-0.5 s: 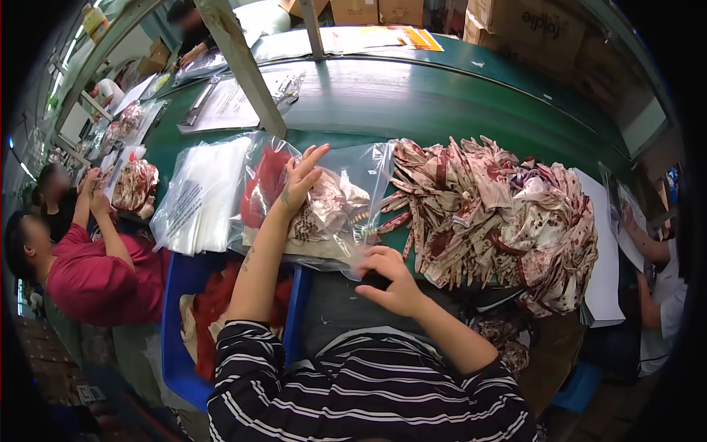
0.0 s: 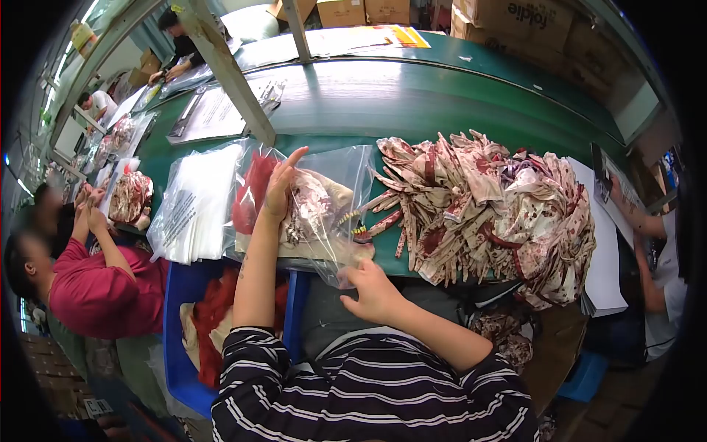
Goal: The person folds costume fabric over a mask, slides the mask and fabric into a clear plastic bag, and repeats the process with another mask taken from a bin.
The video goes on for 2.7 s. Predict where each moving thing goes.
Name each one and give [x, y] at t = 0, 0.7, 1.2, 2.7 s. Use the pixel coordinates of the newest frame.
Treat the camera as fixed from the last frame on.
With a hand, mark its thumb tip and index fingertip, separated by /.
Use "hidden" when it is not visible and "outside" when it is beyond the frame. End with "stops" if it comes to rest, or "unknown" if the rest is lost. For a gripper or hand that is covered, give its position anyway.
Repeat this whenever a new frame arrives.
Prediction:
right hand: [345, 294]/[345, 286] [363, 281]/[361, 274] [364, 295]/[353, 287] [403, 239]/[399, 235]

